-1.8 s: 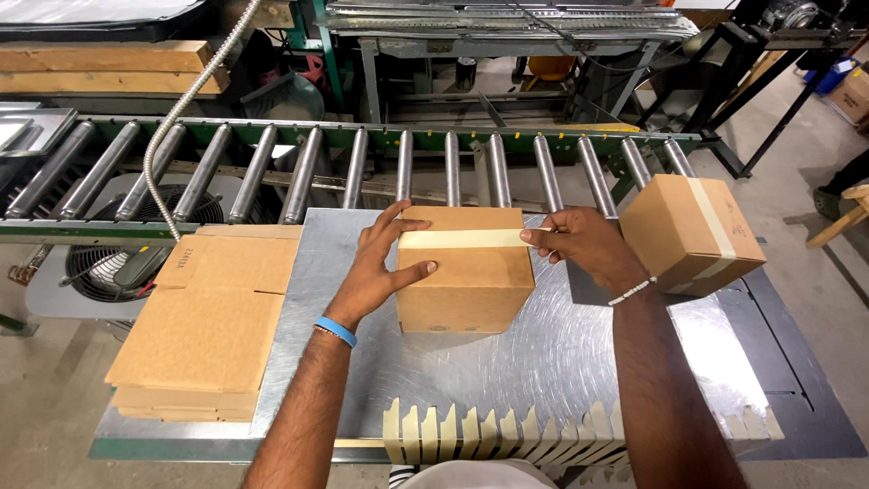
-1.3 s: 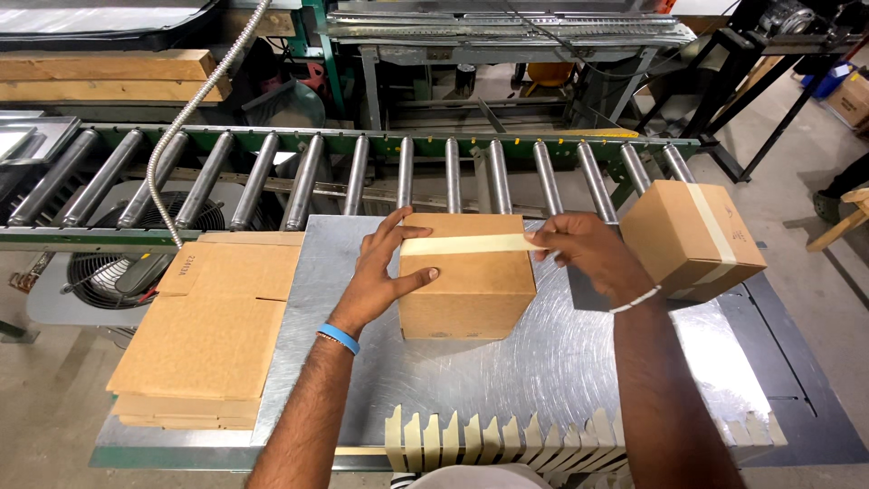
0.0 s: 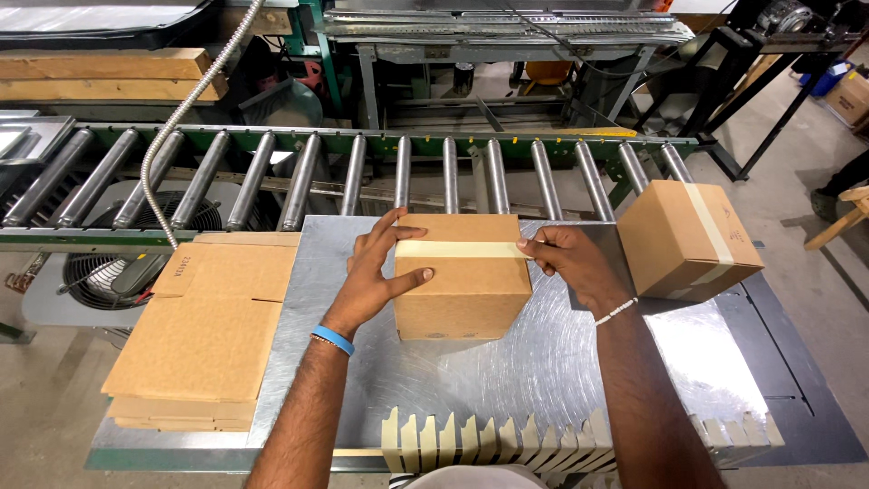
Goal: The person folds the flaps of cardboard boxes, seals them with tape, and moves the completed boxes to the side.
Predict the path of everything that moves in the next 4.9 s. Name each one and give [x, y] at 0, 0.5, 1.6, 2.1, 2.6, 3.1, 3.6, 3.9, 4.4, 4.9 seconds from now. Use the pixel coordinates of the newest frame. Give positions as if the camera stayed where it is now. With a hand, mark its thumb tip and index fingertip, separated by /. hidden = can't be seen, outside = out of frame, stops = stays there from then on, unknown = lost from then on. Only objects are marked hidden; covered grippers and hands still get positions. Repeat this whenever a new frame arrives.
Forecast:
left hand: [432, 277]/[424, 236] [433, 278]/[425, 236] [432, 277]/[424, 236] [423, 271]/[390, 245] [422, 270]/[401, 247] [425, 269]/[404, 249] [426, 272]/[412, 250] [428, 270]/[413, 249] [429, 270]/[407, 248] [430, 270]/[414, 250]
right hand: [521, 244]/[535, 258] [520, 244]/[534, 261] [523, 239]/[538, 252] [518, 247]/[530, 258] [530, 232]/[542, 247] [527, 223]/[535, 240] [535, 222]/[544, 238] [534, 223]/[541, 237] [534, 229]/[541, 242] [531, 233]/[536, 244]

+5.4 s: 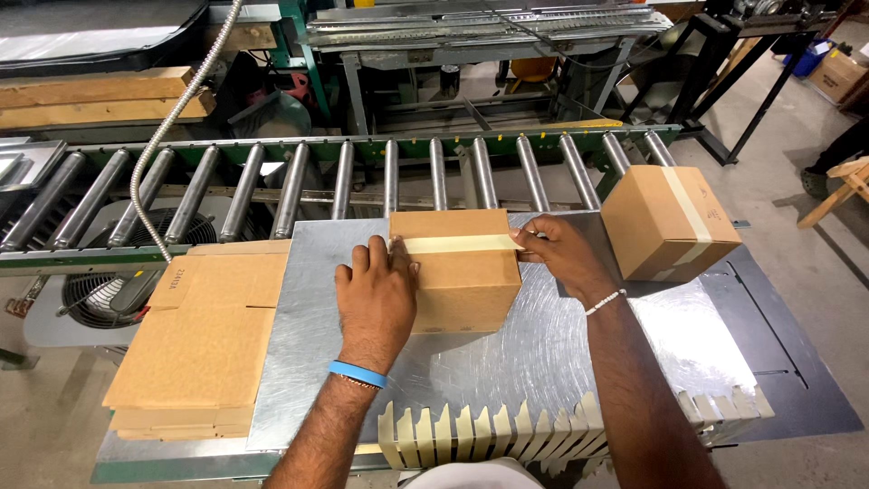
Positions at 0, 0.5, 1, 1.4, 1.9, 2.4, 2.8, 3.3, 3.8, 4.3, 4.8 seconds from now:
small cardboard box: [454, 269] [454, 269] [443, 269] [441, 268] [435, 270] [439, 270] [438, 271] [437, 272] [462, 264] [454, 300] [453, 296]
strip of masking tape: [456, 243] [456, 243] [441, 244] [440, 242] [433, 242] [438, 246] [431, 246] [432, 249] hidden hidden hidden
left hand: [414, 264]/[395, 244] [460, 283]/[409, 243] [524, 281]/[477, 253] [528, 279]/[492, 241] [519, 277]/[483, 235] [406, 254]/[406, 234] [414, 273]/[398, 244] [399, 272]/[373, 236] [356, 311]/[380, 303] [423, 344]/[403, 302] [419, 309]/[384, 273]
right hand: [511, 232]/[520, 245] [504, 233]/[514, 249] [492, 234]/[508, 251] [497, 235]/[512, 249] [504, 247]/[499, 266] [526, 235]/[514, 242] [487, 236]/[493, 223] [488, 239]/[492, 227] [577, 271]/[554, 253] [510, 338]/[519, 278] [469, 318]/[529, 229]

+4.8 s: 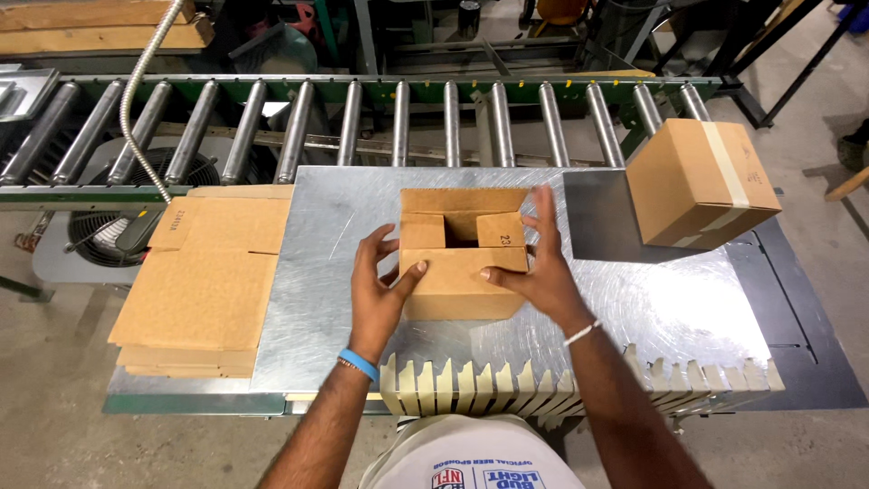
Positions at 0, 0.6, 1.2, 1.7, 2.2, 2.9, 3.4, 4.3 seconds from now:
strip of masking tape: [388, 384] [388, 384] [392, 399] [390, 403] [390, 405] [393, 415] outside [455, 259]
left hand: [426, 266]/[391, 226] [420, 260]/[424, 228] [388, 366]/[395, 349] [383, 351]/[383, 345] [385, 352]/[383, 352] [374, 411]/[376, 413] outside [402, 234]/[384, 226]
right hand: [479, 278]/[551, 185] [486, 256]/[477, 231] [472, 271]/[477, 238] [470, 273]/[476, 240] [470, 272]/[476, 240] [470, 270]/[476, 236] [474, 270]/[475, 239] [471, 263]/[471, 261]

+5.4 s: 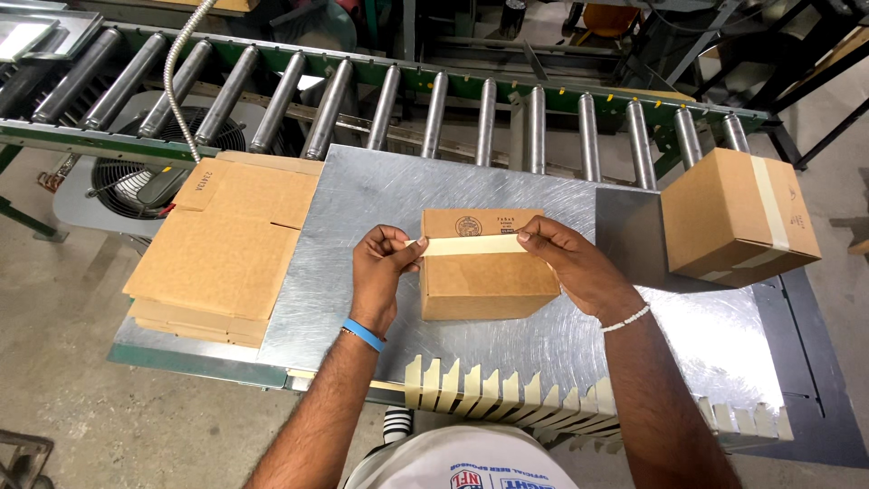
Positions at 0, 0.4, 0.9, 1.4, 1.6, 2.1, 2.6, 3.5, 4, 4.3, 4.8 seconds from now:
strip of masking tape: [472, 244] [473, 243] [479, 245] [492, 246] [492, 246] [491, 246] [492, 247] [493, 247] [484, 248] [485, 249] [487, 255]
left hand: [426, 241]/[409, 242] [420, 236]/[420, 240] [462, 269]/[454, 229] [460, 267]/[447, 230] [460, 268]/[450, 232] [462, 269]/[450, 233] [458, 274]/[465, 229] [508, 280]/[466, 237] [456, 274]/[436, 237] [450, 274]/[419, 241] [447, 275]/[425, 254]
right hand: [518, 239]/[524, 252] [516, 238]/[522, 251] [528, 241]/[526, 248] [563, 250]/[568, 250] [562, 247]/[566, 250] [557, 245]/[560, 251] [548, 245]/[555, 257] [547, 245]/[554, 260] [544, 244]/[541, 274] [540, 250]/[524, 280] [560, 249]/[549, 257]

